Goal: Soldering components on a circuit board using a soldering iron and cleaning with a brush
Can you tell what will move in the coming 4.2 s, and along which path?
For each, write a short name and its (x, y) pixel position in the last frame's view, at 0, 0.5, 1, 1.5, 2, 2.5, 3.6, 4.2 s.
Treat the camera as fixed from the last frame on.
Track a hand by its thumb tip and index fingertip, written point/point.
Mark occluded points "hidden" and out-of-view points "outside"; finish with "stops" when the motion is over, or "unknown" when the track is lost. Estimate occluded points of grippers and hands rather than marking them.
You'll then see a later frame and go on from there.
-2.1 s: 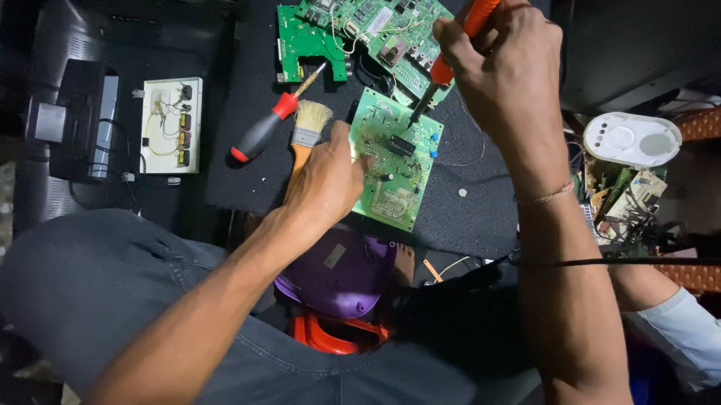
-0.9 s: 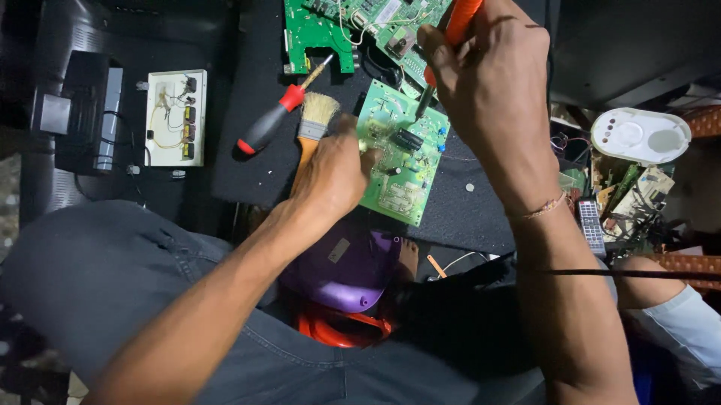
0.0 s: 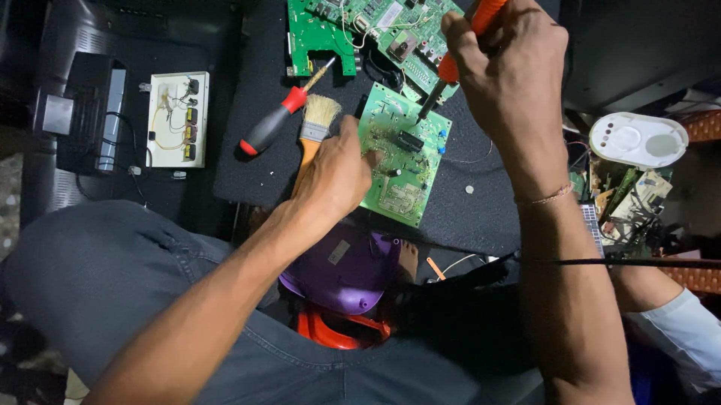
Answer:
orange-handled soldering iron: (449, 68) (434, 68) (441, 78) (462, 63) (448, 69) (434, 72) (458, 59) (461, 58)
left hand: (373, 155)/(353, 140) (379, 150)/(355, 136) (377, 152)/(355, 141) (376, 157)/(354, 144) (360, 162)/(350, 134) (379, 151)/(357, 147) (376, 156)/(354, 143) (376, 156)/(354, 145)
right hand: (451, 15)/(484, 47) (413, 34)/(448, 51) (429, 41)/(455, 41) (470, 10)/(489, 30) (449, 21)/(475, 46) (425, 23)/(457, 37) (469, 2)/(481, 34) (475, 2)/(484, 28)

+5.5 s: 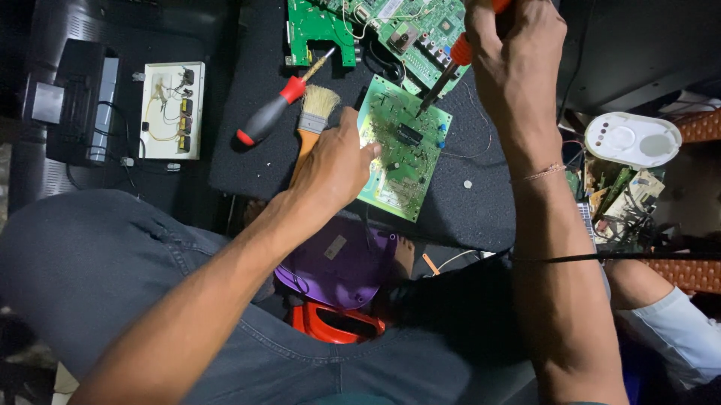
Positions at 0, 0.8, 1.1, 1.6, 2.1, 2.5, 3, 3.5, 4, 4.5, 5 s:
orange-handled soldering iron: (462, 49) (466, 49) (466, 49) (467, 48) (459, 52) (446, 61) (452, 57) (461, 52) (470, 49) (470, 48) (473, 65)
left hand: (376, 148)/(353, 137) (377, 149)/(354, 136) (377, 147)/(354, 138) (376, 149)/(352, 138) (374, 152)/(352, 139) (358, 156)/(351, 140) (366, 152)/(352, 136) (375, 149)/(352, 136) stops
right hand: outside/(490, 16) (488, 0)/(500, 19) outside/(500, 15) outside/(505, 19) outside/(494, 14) (459, 2)/(474, 19) (465, 2)/(473, 9) outside/(494, 19) outside/(509, 19) outside/(508, 18) (487, 8)/(502, 30)

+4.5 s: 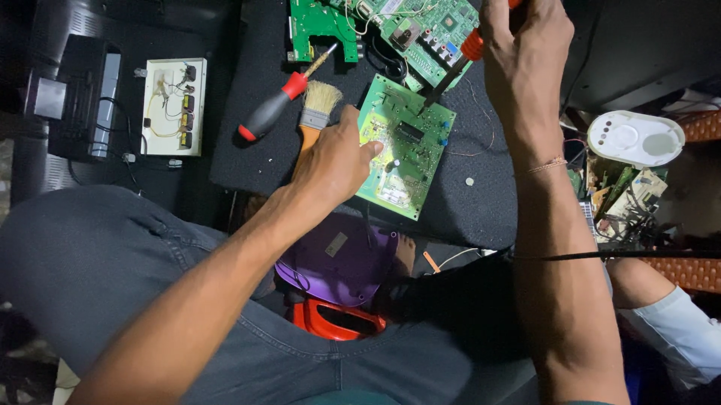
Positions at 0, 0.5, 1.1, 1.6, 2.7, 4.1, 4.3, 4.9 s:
orange-handled soldering iron: (473, 45) (476, 62) (495, 92) (507, 105) (497, 106) (486, 110) (482, 110) (479, 111)
right hand: outside/(512, 15) (491, 4)/(506, 26) (515, 66)/(528, 70) (539, 80)/(540, 88) (525, 80)/(530, 91) (500, 98)/(508, 98) (495, 104)/(505, 101) (490, 110)/(500, 102)

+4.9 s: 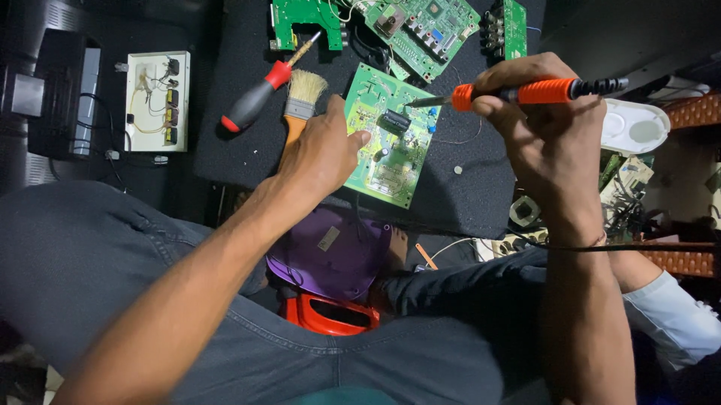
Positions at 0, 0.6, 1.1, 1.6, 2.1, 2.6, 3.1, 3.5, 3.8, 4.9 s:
orange-handled soldering iron: (464, 97) (481, 85) (485, 82) (485, 87) (481, 87) (477, 89) (475, 87) (475, 86) (477, 84) (480, 73)
left hand: (366, 135)/(339, 122) (366, 135)/(340, 116) (365, 137)/(340, 122) (367, 136)/(336, 106) (366, 135)/(340, 121) (367, 137)/(337, 102) (364, 135)/(340, 124) (366, 136)/(338, 109) (367, 135)/(338, 112) (366, 138)/(341, 117)
right hand: (475, 96)/(485, 87) (501, 56)/(514, 61) (503, 52)/(517, 65) (507, 64)/(514, 70) (499, 64)/(510, 69) (495, 67)/(504, 67) (493, 56)/(513, 68) (493, 51)/(515, 67) (493, 48)/(517, 69) (499, 30)/(517, 56)

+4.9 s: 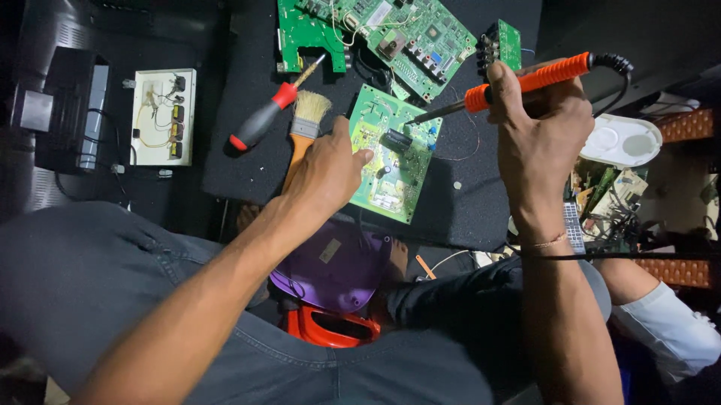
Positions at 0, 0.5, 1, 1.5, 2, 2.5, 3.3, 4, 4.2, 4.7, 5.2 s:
orange-handled soldering iron: (478, 98) (476, 95) (480, 102) (478, 105) (475, 105) (470, 106) (465, 108) (431, 90) (425, 80) (425, 68) (422, 69)
left hand: (369, 155)/(344, 135) (370, 155)/(345, 138) (371, 157)/(346, 140) (370, 156)/(347, 143) (370, 155)/(346, 142) (370, 154)/(343, 131) (369, 155)/(345, 140) (371, 146)/(349, 144) (352, 164)/(350, 141) (356, 156)/(344, 141) (359, 158)/(343, 135)
right hand: (495, 60)/(512, 82) (493, 57)/(507, 78) (503, 78)/(507, 82) (500, 82)/(507, 86) (495, 78)/(504, 85) (488, 84)/(500, 85) (484, 84)/(497, 88) (433, 57)/(450, 62) (436, 37)/(451, 46) (438, 20)/(439, 38) (440, 18)/(435, 31)

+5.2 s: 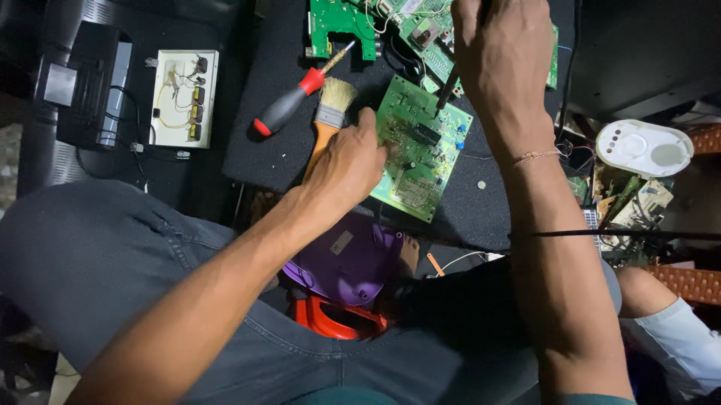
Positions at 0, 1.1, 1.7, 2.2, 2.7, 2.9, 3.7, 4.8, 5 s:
right hand: (484, 9)/(479, 22) outside/(481, 18) (481, 25)/(468, 26) outside/(489, 8) (486, 13)/(478, 29) (483, 10)/(480, 20) outside/(487, 11) (484, 3)/(487, 14) (487, 11)/(493, 10)

